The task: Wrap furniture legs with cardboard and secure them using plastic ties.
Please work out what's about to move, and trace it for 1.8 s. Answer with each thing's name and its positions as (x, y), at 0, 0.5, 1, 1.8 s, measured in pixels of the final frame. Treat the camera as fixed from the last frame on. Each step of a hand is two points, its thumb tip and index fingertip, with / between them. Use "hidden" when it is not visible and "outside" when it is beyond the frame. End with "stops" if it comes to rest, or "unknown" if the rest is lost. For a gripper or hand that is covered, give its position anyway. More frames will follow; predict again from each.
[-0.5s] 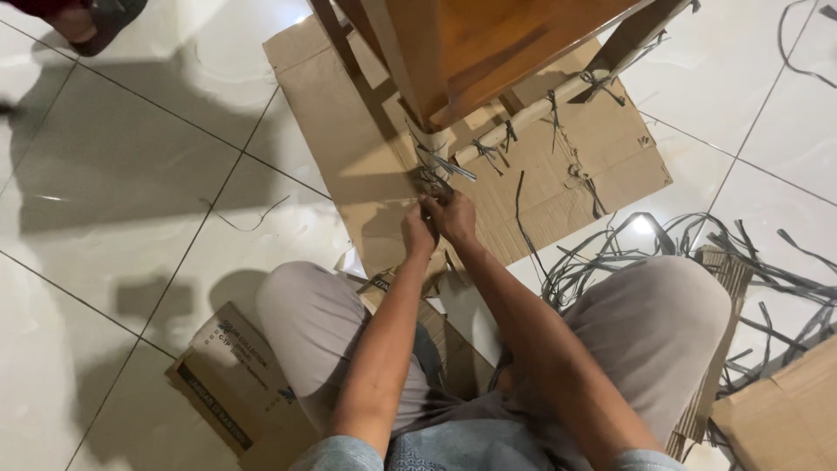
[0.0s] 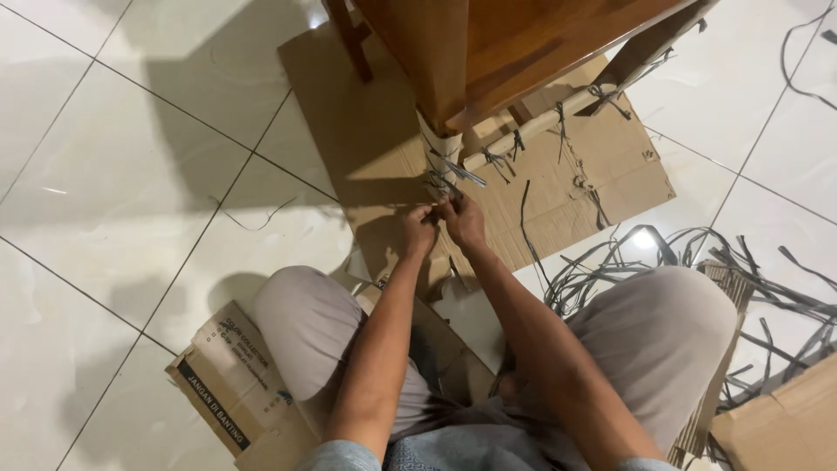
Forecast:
left hand: (440, 218)/(441, 209) (431, 224)/(435, 225) (434, 205)/(433, 208) (435, 204)/(436, 207)
right hand: (443, 197)/(444, 203) (446, 213)/(442, 208) stops

